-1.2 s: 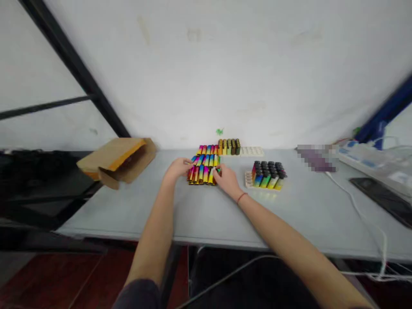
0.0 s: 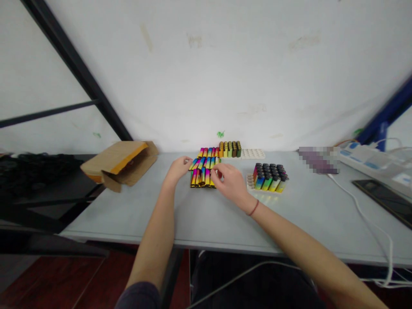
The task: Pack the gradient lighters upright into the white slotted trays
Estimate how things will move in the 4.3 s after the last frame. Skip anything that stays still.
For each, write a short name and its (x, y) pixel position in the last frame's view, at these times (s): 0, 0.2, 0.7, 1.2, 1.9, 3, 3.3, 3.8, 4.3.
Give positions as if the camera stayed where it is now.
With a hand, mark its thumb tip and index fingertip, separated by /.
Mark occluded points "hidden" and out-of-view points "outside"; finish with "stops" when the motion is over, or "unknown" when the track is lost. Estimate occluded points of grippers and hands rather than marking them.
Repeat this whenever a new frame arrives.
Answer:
bunch of gradient lighters: (259, 176) (259, 176) (259, 176) (257, 171) (252, 170) (251, 171) (247, 167) (243, 167) (206, 150)
left hand: (192, 161)/(193, 163) (209, 158)/(211, 157) (266, 190)/(264, 165) (262, 186)/(259, 165) (257, 179)/(253, 171) (255, 177)/(252, 170) (254, 172)/(248, 163) (249, 165)/(243, 162) (209, 143)/(207, 143)
right hand: (212, 171)/(210, 175) (257, 199)/(253, 200) (272, 196)/(268, 175) (267, 190)/(266, 178) stops

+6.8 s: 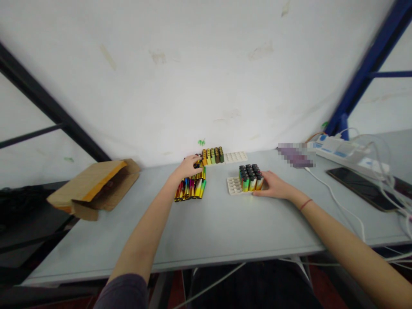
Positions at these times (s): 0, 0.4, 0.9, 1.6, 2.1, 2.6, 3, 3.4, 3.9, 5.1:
bunch of gradient lighters: (197, 161) (198, 160) (188, 161) (188, 161) (188, 161) (188, 161) (188, 161) (188, 161) (188, 161) hidden
bunch of gradient lighters: (245, 178) (245, 178) (245, 178) (244, 175) (239, 175) (239, 176) (237, 176) (241, 177) (241, 177) (195, 156)
left hand: (201, 167)/(202, 160) (201, 164)/(201, 159) (240, 176)/(238, 158) (253, 189)/(248, 168) (247, 180)/(240, 165) (246, 184)/(244, 168) (245, 180)/(232, 160) (250, 187)/(245, 173) (247, 184)/(245, 173) (203, 151)/(197, 153)

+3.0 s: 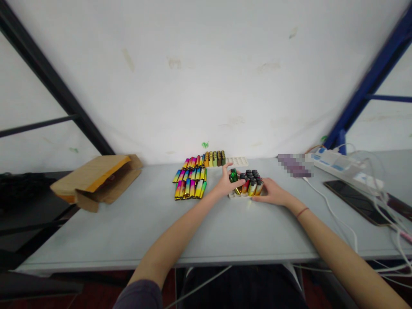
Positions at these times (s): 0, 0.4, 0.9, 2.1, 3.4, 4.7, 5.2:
bunch of gradient lighters: (238, 180) (242, 181) (242, 181) (199, 157) (183, 171) hidden (177, 183)
left hand: (246, 185)/(234, 164) (250, 192)/(246, 178) (247, 188)/(245, 178) (207, 152)/(201, 154) (187, 167)/(182, 168) unknown

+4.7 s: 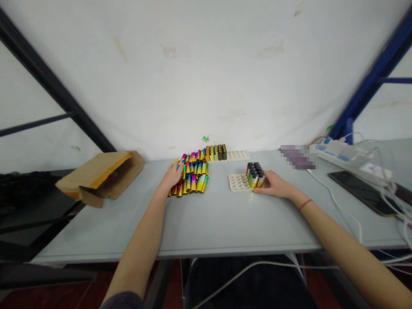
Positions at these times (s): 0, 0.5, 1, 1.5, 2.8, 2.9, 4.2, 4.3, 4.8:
bunch of gradient lighters: (252, 175) (253, 171) (250, 173) (245, 169) (181, 161) (176, 165) (175, 175) (177, 173) (174, 170)
single gradient lighter: hidden hidden (244, 187) (242, 191) (245, 207) (245, 205) (200, 173) (196, 173) hidden
right hand: (253, 190)/(253, 180) (252, 190)/(252, 179) (253, 190)/(253, 180) (253, 190)/(253, 180) (245, 209)/(248, 207) (247, 209)/(250, 211) (193, 174)/(194, 172) (187, 172)/(189, 172) (191, 167)/(194, 167)

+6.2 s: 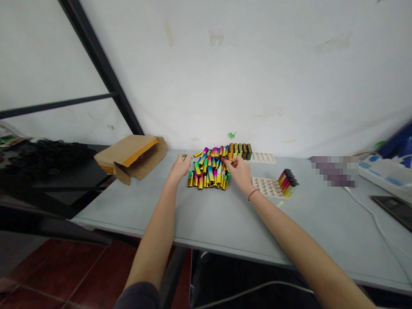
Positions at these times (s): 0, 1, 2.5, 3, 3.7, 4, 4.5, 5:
left hand: (190, 157)/(189, 156) (211, 154)/(206, 155) (205, 153)/(207, 155) (202, 154)/(206, 154) (184, 159)/(185, 160) (196, 155)/(200, 156) (195, 161)/(199, 159) (195, 165)/(198, 160)
right hand: (225, 160)/(229, 164) (227, 166)/(226, 167) (231, 176)/(230, 174) (311, 180)/(313, 174) (278, 198)/(279, 183) (278, 197)/(279, 186) (275, 197)/(277, 182) (274, 196)/(276, 182)

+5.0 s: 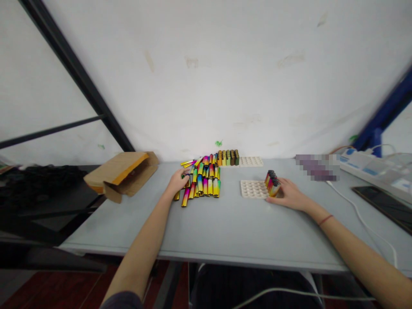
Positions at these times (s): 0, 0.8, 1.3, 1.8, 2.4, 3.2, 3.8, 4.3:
bunch of gradient lighters: (272, 183) (272, 183) (272, 183) (272, 183) (273, 179) (272, 177) (272, 178) (265, 171)
left hand: (187, 176)/(190, 170) (189, 201)/(188, 180) (195, 190)/(193, 174) (277, 200)/(270, 173) (278, 192)/(275, 175) (278, 189)/(271, 172) (278, 189)/(272, 176) (272, 178)/(267, 169)

